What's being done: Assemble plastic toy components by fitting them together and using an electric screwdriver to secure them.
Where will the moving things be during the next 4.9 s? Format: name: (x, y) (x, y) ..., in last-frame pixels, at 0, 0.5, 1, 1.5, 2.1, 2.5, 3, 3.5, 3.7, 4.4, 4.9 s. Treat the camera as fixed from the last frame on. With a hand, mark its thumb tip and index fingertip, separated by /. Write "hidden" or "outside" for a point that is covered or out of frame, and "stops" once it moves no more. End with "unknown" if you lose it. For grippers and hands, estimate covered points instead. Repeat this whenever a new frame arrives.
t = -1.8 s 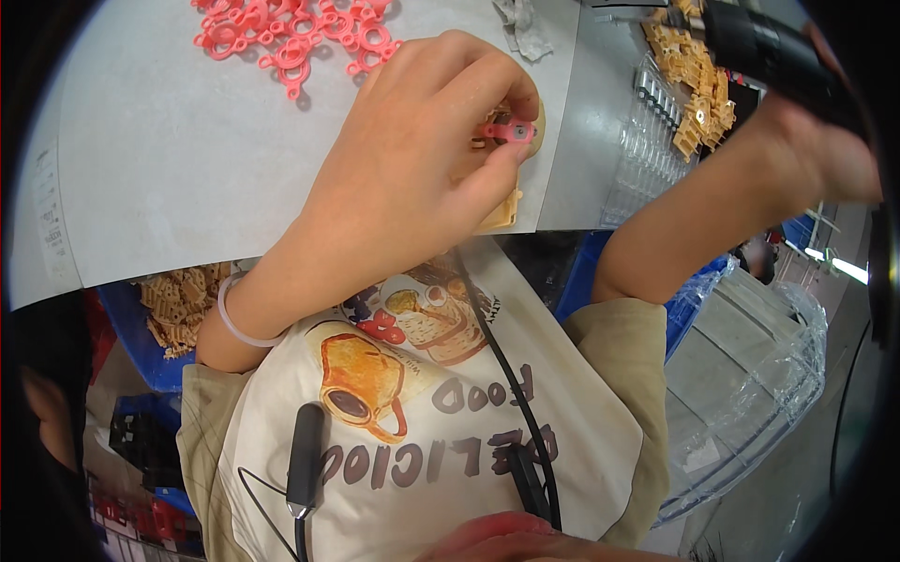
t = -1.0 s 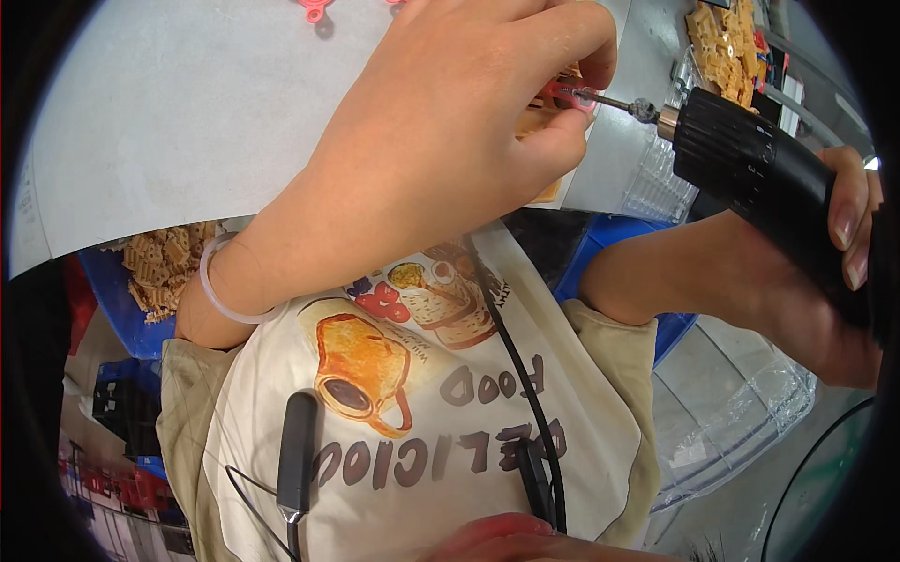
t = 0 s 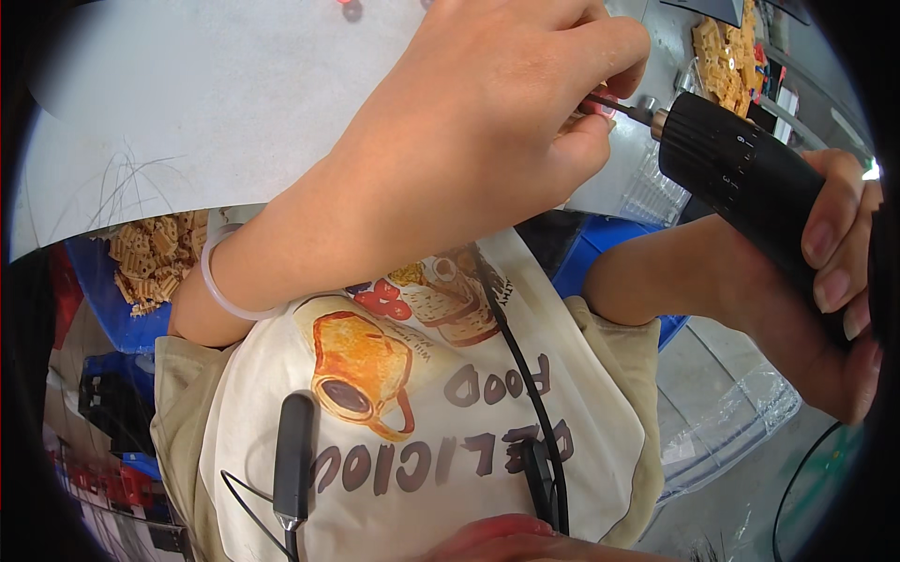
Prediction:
black electric screwdriver: (752, 180) (742, 158) (773, 256) (766, 240) (727, 85) (662, 54) stops
tan toy housing with pink lever: (579, 118) (564, 107) (550, 43) hidden hidden hidden hidden hidden hidden hidden hidden
tan plastic toy housing: hidden hidden hidden hidden hidden hidden (754, 122) (521, 85) (518, 84) (509, 92) (515, 95)
small grey motor: hidden hidden hidden hidden hidden hidden hidden hidden hidden (678, 75) (725, 116)
left hand: (571, 141)/(582, 100) (566, 121)/(580, 82) (509, 156)/(581, 89) unknown

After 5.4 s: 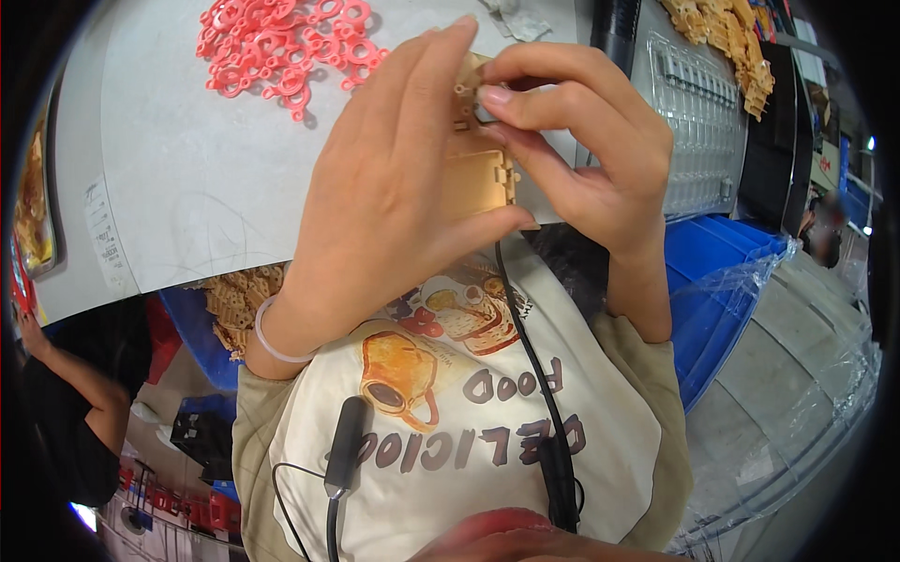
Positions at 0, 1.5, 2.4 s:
tan plastic toy housing: (475, 152) (498, 145) (479, 164)
small grey motor: (487, 107) (507, 109) hidden
pink plastic ring lever: hidden outside (496, 110)
left hand: (507, 211)/(483, 27) (517, 212)/(481, 37) (518, 216)/(522, 29)
right hand: (499, 119)/(499, 98) (594, 1)/outside (500, 132)/(504, 85)

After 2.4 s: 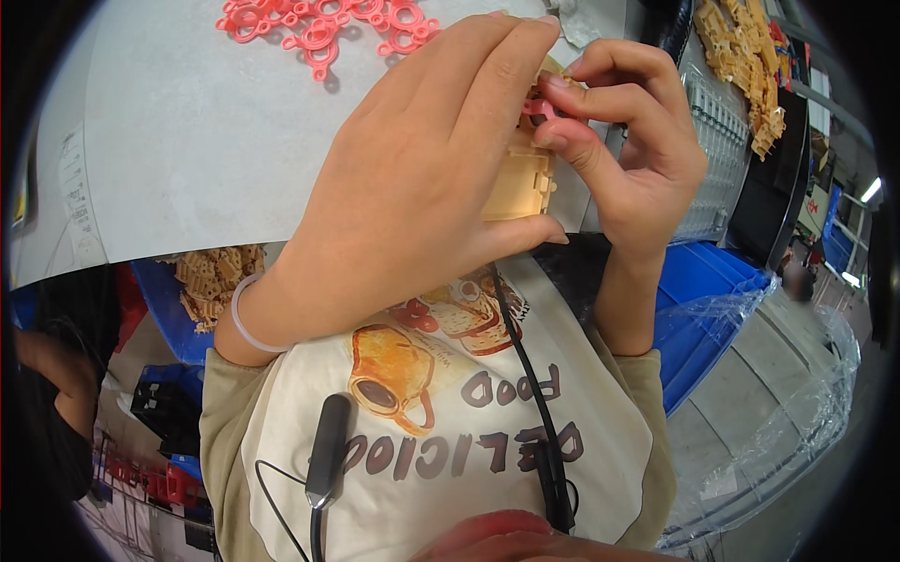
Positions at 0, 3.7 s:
tan plastic toy housing: (520, 166) (519, 80)
left hand: (541, 224)/(610, 39) (499, 158)/(547, 112)

